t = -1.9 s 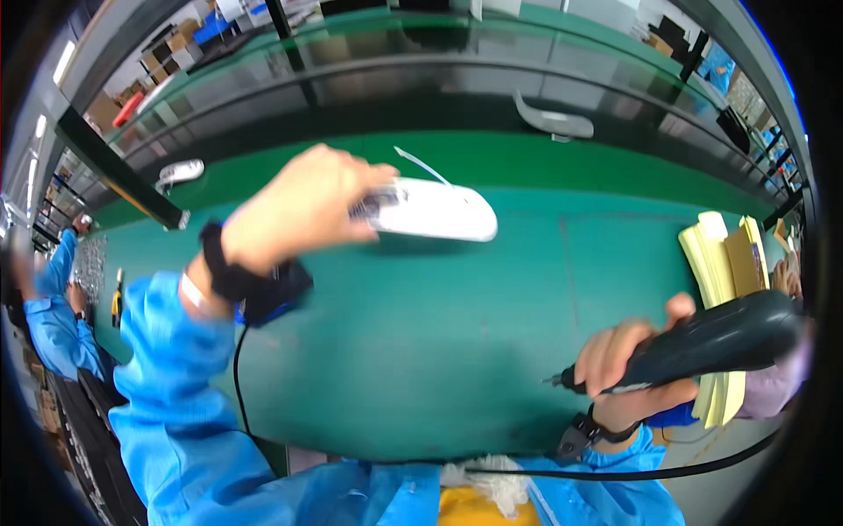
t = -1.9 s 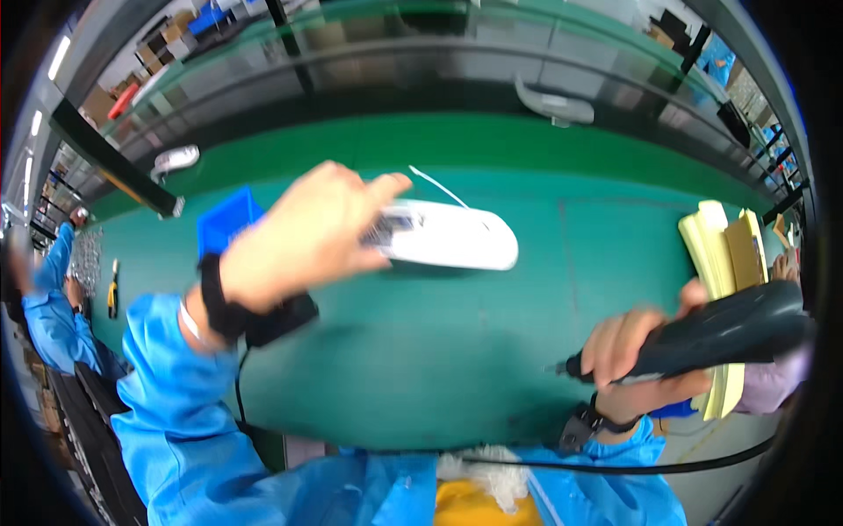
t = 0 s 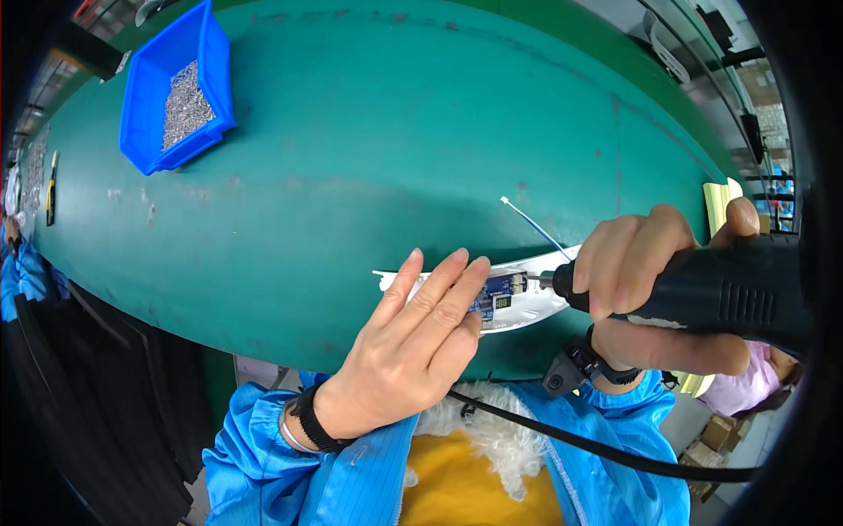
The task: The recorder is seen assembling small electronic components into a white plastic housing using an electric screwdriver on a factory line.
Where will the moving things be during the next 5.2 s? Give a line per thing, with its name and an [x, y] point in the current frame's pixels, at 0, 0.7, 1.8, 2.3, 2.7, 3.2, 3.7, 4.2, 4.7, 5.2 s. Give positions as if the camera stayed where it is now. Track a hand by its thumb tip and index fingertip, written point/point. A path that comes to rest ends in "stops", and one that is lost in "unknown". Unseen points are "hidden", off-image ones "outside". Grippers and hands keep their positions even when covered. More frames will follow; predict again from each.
black electric screwdriver: [698, 289] [687, 288] [726, 290] [730, 295] [717, 342] [734, 388] [728, 379] [712, 359] [703, 390] [778, 308]
white plastic housing with circuit board: hidden [484, 295] [502, 326] [502, 326] [502, 326] [502, 326] [527, 334] [516, 314] [518, 306] outside
right hand: [743, 388]/[738, 175] [712, 415]/[726, 163] [731, 374]/[698, 160] [744, 396]/[734, 160] [757, 423]/[789, 210] [726, 460]/[781, 260] [722, 448]/[772, 241] [704, 444]/[736, 228] [639, 477]/[700, 295] [782, 367]/[790, 236]

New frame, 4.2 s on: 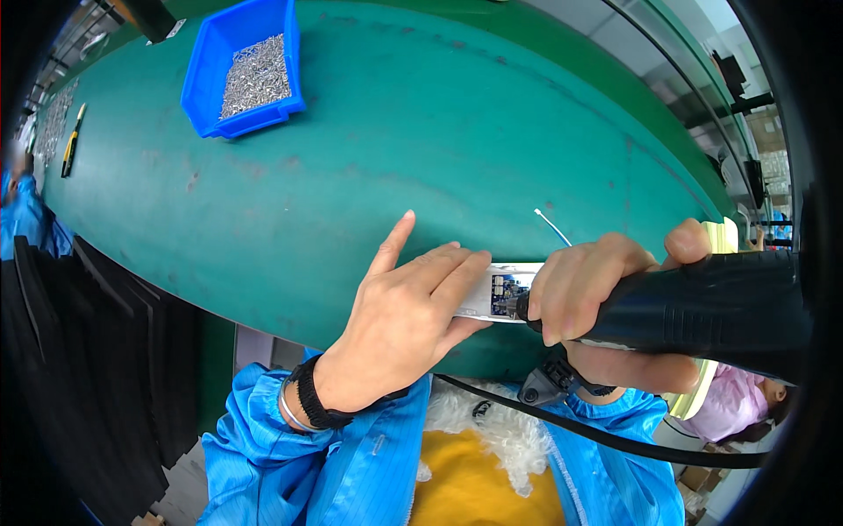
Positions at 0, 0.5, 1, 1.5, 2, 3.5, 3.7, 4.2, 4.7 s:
black electric screwdriver: [678, 310] [673, 330] [749, 302] [748, 291] [748, 291] [736, 302] [734, 294] [712, 214] [709, 210]
white plastic housing with circuit board: [501, 292] [502, 288] outside outside stops
white plastic housing with circuit board: outside outside outside outside [529, 234] [519, 245] stops
left hand: [476, 320]/[485, 258] [472, 316]/[493, 255] outside [479, 5]/outside [459, 255]/[474, 190] [517, 315]/[525, 305] [493, 289]/[524, 242] [246, 97]/[239, 90] [243, 54]/[223, 69]
right hand: [687, 401]/[683, 198] [626, 433]/[656, 245] [760, 354]/[758, 239] [733, 328]/[723, 229] [749, 330]/[735, 226] [751, 376]/[748, 201] [749, 368]/[746, 185] [748, 273]/[700, 132] [742, 262]/[686, 126]

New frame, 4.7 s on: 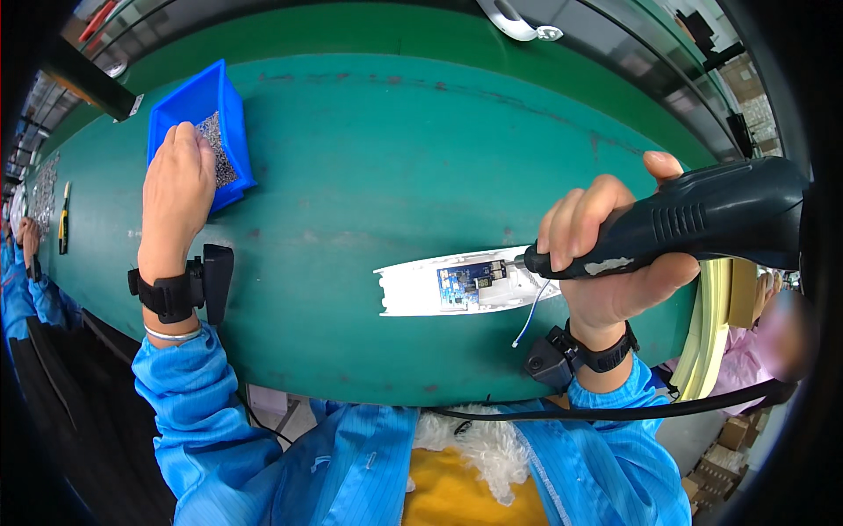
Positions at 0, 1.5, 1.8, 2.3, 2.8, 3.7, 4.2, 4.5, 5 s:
black electric screwdriver: [672, 226] [658, 229] [649, 228] [668, 332] [609, 370] [668, 378] [628, 362] [610, 322] [562, 290]
white plastic housing with circuit board: [468, 284] [467, 286] [466, 288] [479, 283] [469, 279] [469, 279] [469, 279] [469, 279] [448, 283]
left hand: [203, 134]/[188, 151] [445, 333]/[459, 305] [446, 331]/[458, 307] [446, 328]/[459, 306] [432, 354]/[438, 337] [467, 364]/[456, 367] [446, 350]/[417, 345] [435, 316]/[405, 237] [421, 320]/[415, 256]
right hand: [714, 280]/[641, 131] [687, 291]/[619, 139] [675, 285]/[610, 140] [714, 397]/[716, 219] [574, 427]/[585, 286] [700, 438]/[719, 265] [684, 441]/[667, 193] [675, 418]/[655, 166] [632, 413]/[576, 140]

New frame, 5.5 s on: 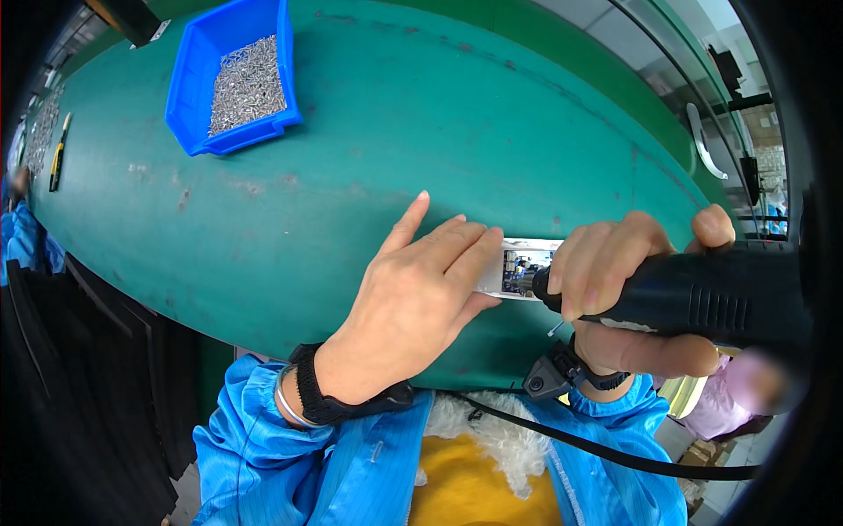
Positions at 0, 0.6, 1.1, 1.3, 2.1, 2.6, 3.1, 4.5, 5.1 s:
black electric screwdriver: [678, 296] [679, 305] [683, 287] [666, 275] [633, 237] [611, 195] [584, 154] [443, 141] [420, 96]
white plastic housing with circuit board: [511, 268] [504, 261] [545, 1] [524, 5] stops
white plastic housing with circuit board: outside outside outside outside [369, 200] [364, 220] stops
left hand: [484, 302]/[498, 239] [468, 289]/[485, 227] [488, 20]/outside outside [333, 218]/[352, 170] [203, 88]/[201, 78] [197, 79]/[192, 88] [201, 81]/[195, 81] [186, 77]/[181, 77]
right hand: [699, 395]/[703, 189] [670, 403]/[682, 172] [683, 331]/[684, 221] [645, 304]/[649, 213] [577, 256]/[598, 169] [538, 201]/[575, 141] [566, 193]/[544, 100] [486, 256]/[446, 53] [446, 172]/[413, 34]

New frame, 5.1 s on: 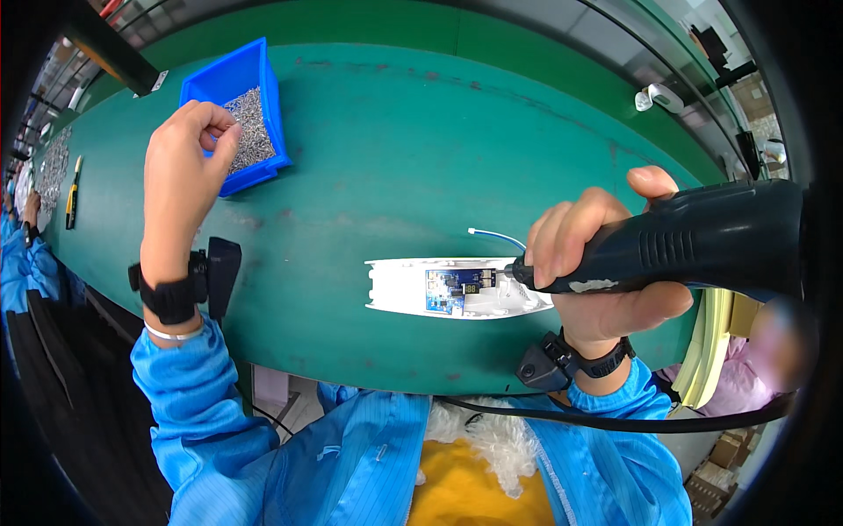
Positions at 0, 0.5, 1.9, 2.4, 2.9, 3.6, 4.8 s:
black electric screwdriver: [665, 243] [653, 226] [629, 349] [548, 392] [503, 265] [385, 284] [789, 289]
white plastic housing with circuit board: [458, 288] [457, 287] [447, 281] [447, 281] [442, 282] [420, 286] [461, 27]
left hand: [234, 132]/[225, 132] [442, 336]/[442, 332] [444, 349]/[454, 332] [416, 346]/[419, 338] [389, 316]/[372, 244] [355, 315]/[340, 249] [410, 11]/outside
right hand: [694, 328]/[633, 148] [697, 297]/[612, 121] [729, 436]/[741, 187] [661, 488]/[654, 147] [664, 432]/[525, 47] outside/[383, 78] unknown

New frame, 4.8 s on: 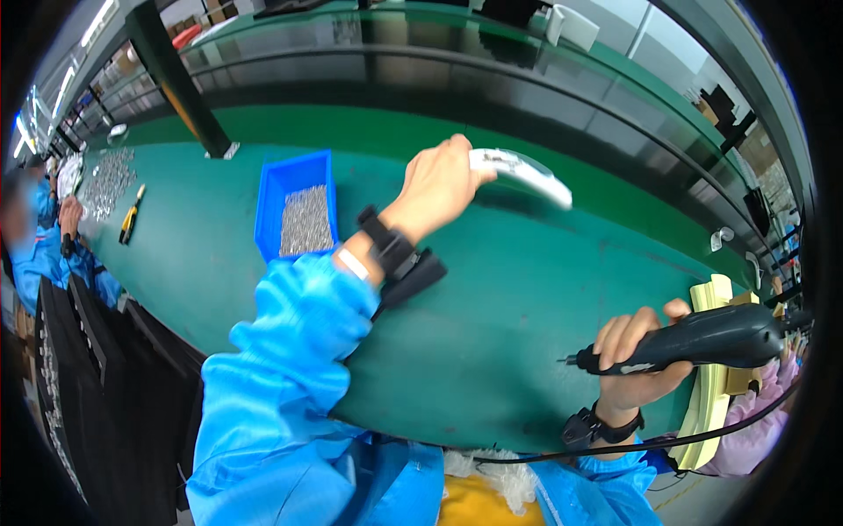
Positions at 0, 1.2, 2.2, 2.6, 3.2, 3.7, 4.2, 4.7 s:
black electric screwdriver: [685, 342] [643, 301] [603, 290] [600, 270] [677, 319] [657, 293] stops
white plastic housing with circuit board: [516, 171] [637, 152] stops
left hand: [486, 174]/[464, 155] [329, 223]/[322, 226] [476, 319]/[497, 276] [352, 220]/[351, 210] [377, 201]/[367, 205] [369, 204]/[364, 202] [372, 205]/[370, 203] [378, 209]/[370, 209]
right hand: [696, 380]/[673, 295] [571, 330]/[575, 305] [583, 332]/[575, 277] [573, 307]/[578, 253] [662, 312]/[668, 250] [680, 256]/[672, 247] [674, 251]/[671, 243] [669, 253]/[667, 245]

